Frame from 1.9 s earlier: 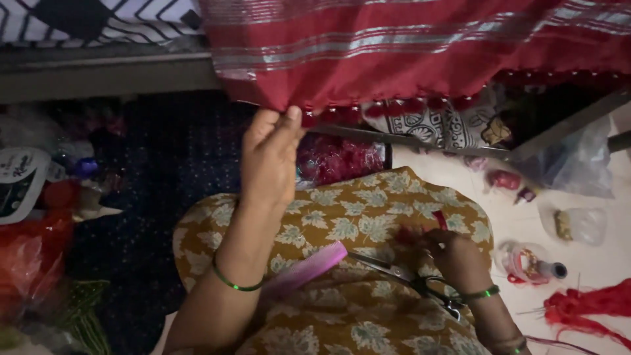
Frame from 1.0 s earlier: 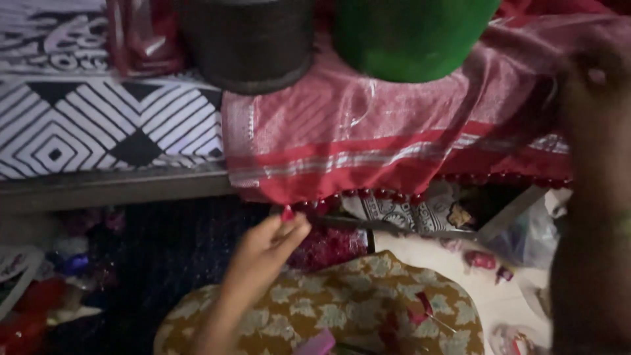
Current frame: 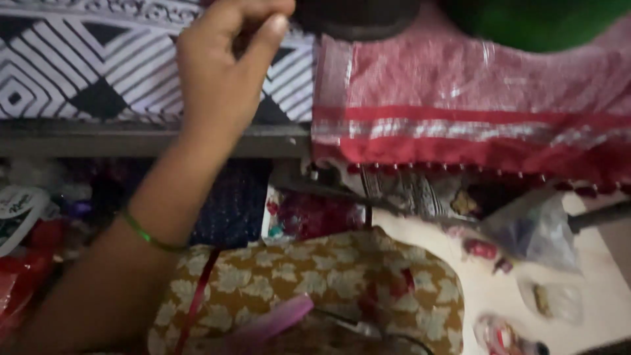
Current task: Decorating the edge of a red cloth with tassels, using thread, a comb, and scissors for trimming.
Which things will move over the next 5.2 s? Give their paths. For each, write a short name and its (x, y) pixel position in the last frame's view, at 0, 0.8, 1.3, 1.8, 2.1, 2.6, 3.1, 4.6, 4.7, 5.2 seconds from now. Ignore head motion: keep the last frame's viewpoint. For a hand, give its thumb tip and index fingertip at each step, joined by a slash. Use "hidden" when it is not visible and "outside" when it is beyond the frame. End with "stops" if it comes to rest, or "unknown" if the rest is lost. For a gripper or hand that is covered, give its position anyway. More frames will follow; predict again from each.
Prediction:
red cloth with silver stripes: (473, 108) (481, 177) (488, 176) (493, 174) (495, 179) (486, 181) (491, 178) (459, 203) stops
black-handled scissors: (365, 330) outside outside (471, 271) (472, 277) (484, 314) outside outside stops
red thread tassel: (370, 301) (370, 301) (370, 301) (370, 301) (370, 301) (370, 301) (370, 301) (394, 329) (396, 315) (397, 324)
sewing needle: hidden outside outside outside outside outside outside (399, 301) (400, 299) (401, 289)
left hand: (291, 29)/(291, 11) (388, 185)/(388, 185) (361, 171)/(366, 176) (364, 190)/(361, 190) (364, 194)/(360, 195) (368, 192)/(363, 195) (364, 174)/(363, 179) (386, 317)/(389, 315) (376, 319)/(370, 319) (386, 304)/(388, 299)
right hand: (599, 140)/(594, 125) outside (487, 351)/(485, 342) (476, 272)/(470, 261) (474, 280)/(466, 264) (472, 312)/(471, 276) outside (410, 295)/(414, 291) (432, 283)/(436, 280) (415, 278)/(416, 271)

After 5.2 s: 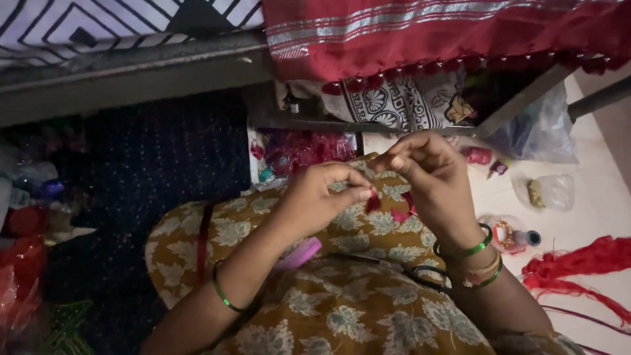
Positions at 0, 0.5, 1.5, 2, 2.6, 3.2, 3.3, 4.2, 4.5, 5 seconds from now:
red cloth with silver stripes: (434, 32) (434, 32) (461, 37) (450, 35) (451, 17) (455, 12) (460, 9) (477, 2) (480, 26) (383, 66)
red thread tassel: (373, 201) (373, 204) (344, 161) (341, 153) (324, 170) (325, 144) (322, 148) (348, 116) (326, 139) (328, 108)
sewing needle: (381, 174) hidden hidden hidden hidden hidden hidden (402, 87) (397, 123) hidden
left hand: (367, 193)/(370, 189) (363, 206)/(353, 200) (318, 132)/(316, 117) (319, 147)/(318, 131) (311, 136)/(329, 155) (312, 130)/(325, 123) (311, 129)/(322, 136) (322, 127)/(336, 120) (307, 126)/(307, 132) (278, 124)/(268, 122)
right hand: (395, 160)/(395, 153) (369, 179)/(368, 176) (342, 143)/(334, 145) (352, 148)/(345, 134) (328, 151)/(323, 146) (339, 130)/(338, 123) (331, 133)/(336, 128) (398, 85)/(401, 80) (374, 139)/(383, 128) (518, 210)/(522, 210)

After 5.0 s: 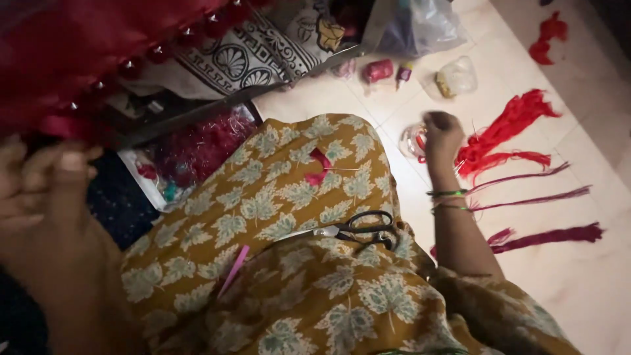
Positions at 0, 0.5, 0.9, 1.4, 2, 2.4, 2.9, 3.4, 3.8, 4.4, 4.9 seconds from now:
red cloth with silver stripes: (89, 44) (124, 4) (124, 4) (124, 4) (124, 4) outside outside outside outside outside outside
red thread tassel: (67, 128) (11, 127) (11, 127) (11, 127) (11, 127) (11, 127) (12, 137) outside stops
red thread tassel: (318, 168) (318, 168) (273, 187) (278, 196) (270, 197) (267, 201) (275, 199) (275, 201) (271, 174) (194, 126) (168, 132)
sewing needle: (343, 170) (333, 169) (285, 175) (274, 175) (268, 173) (268, 178) (274, 177) (272, 178) hidden hidden hidden
left hand: (72, 156)/(54, 160) (182, 174)/(186, 164) (253, 195)/(256, 185) (251, 207)/(258, 197) (72, 155)/(37, 115) (29, 129)/(19, 123) (104, 117)/(97, 102) (38, 112)/(51, 90) (105, 115)/(114, 106) (127, 142)/(153, 134) (107, 158)/(130, 157)
right hand: (426, 116)/(430, 114) (340, 177)/(333, 161) (274, 185)/(267, 173) (252, 166)/(250, 163) (247, 178)/(244, 179) (248, 183)/(249, 182) (256, 182)/(259, 181) (258, 184)/(259, 183) (238, 160)/(235, 160) (181, 121)/(163, 120) (202, 127)/(206, 135)

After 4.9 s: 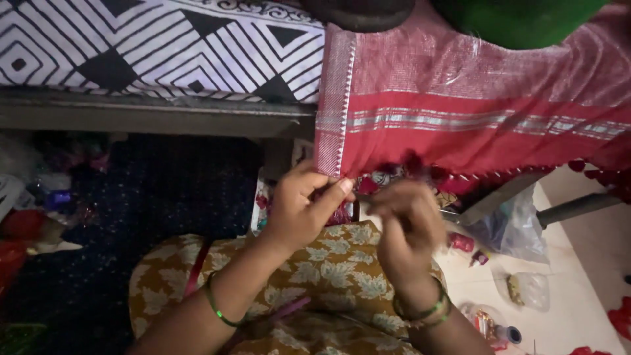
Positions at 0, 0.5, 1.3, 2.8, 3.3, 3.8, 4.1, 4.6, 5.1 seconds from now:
red cloth with silver stripes: (468, 108) (485, 110) (476, 100) (394, 137) (459, 117) (498, 89) (502, 93) (495, 99) (472, 104)
pink comb: (288, 309) (288, 309) (288, 309) (248, 328) (260, 307) (388, 196) (385, 189) (308, 312) (307, 308)
red thread tassel: (367, 184) (367, 184) (367, 184) (352, 164) (374, 165) (365, 172) (364, 171) (367, 174) (361, 175)
red thread tassel: (352, 186) (350, 182) (336, 174) (342, 150) (358, 154) (348, 165) (346, 165) (352, 172) (344, 178)
left hand: (346, 185)/(351, 191) (353, 187)/(350, 191) (332, 173)/(332, 172) (348, 126)/(349, 131) (368, 130)/(372, 138) (362, 142)/(364, 149) (361, 146)/(360, 154) (360, 169)/(360, 175) (339, 184)/(334, 180)
right hand: (379, 196)/(380, 203) (361, 176)/(366, 169) (357, 281)/(353, 282) (279, 305)/(261, 290) (293, 308)/(285, 288) (421, 184)/(415, 169) (424, 191)/(412, 175) (337, 294)/(336, 289) (354, 156)/(342, 161)

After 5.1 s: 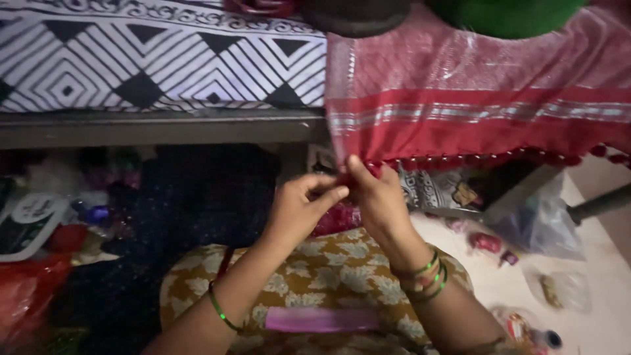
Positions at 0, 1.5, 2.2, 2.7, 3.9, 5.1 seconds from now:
red cloth with silver stripes: (473, 99) (475, 99) (464, 98) (499, 90) (449, 104) (487, 99)
red thread tassel: (357, 177) hidden hidden hidden (351, 189) hidden
left hand: (342, 188)/(338, 184) (356, 181)/(361, 176) (361, 176)/(366, 173) (359, 176)/(364, 175) (342, 175)/(351, 176) (362, 184)/(360, 181)
right hand: (356, 159)/(345, 165) (507, 87)/(501, 93) (488, 35)/(485, 40) (438, 133)/(428, 141) (370, 235)/(358, 199) (377, 158)/(376, 157)

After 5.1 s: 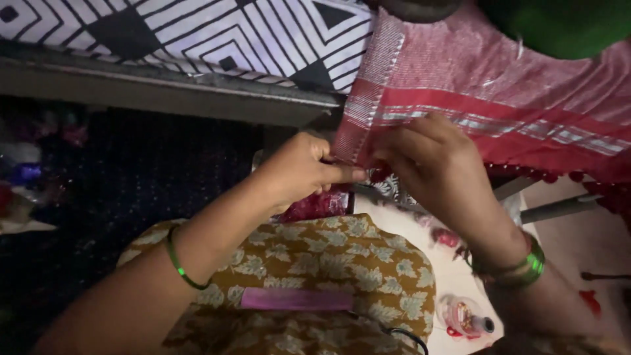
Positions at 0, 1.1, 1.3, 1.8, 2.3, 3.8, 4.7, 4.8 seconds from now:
red cloth with silver stripes: (498, 108) (490, 114) (490, 115) (503, 121) (488, 113) stops
left hand: (361, 177)/(356, 173) (345, 176)/(347, 169) (343, 172)/(345, 165) (341, 170)/(338, 164) (340, 176)/(341, 168) (340, 178)/(333, 172) (334, 170)/(335, 173) (343, 174)/(346, 173)
right hand: (385, 153)/(385, 152) (379, 178)/(373, 167) (381, 193)/(370, 183) (359, 150)/(350, 137) (388, 185)/(366, 172) (359, 169)/(354, 169) stops

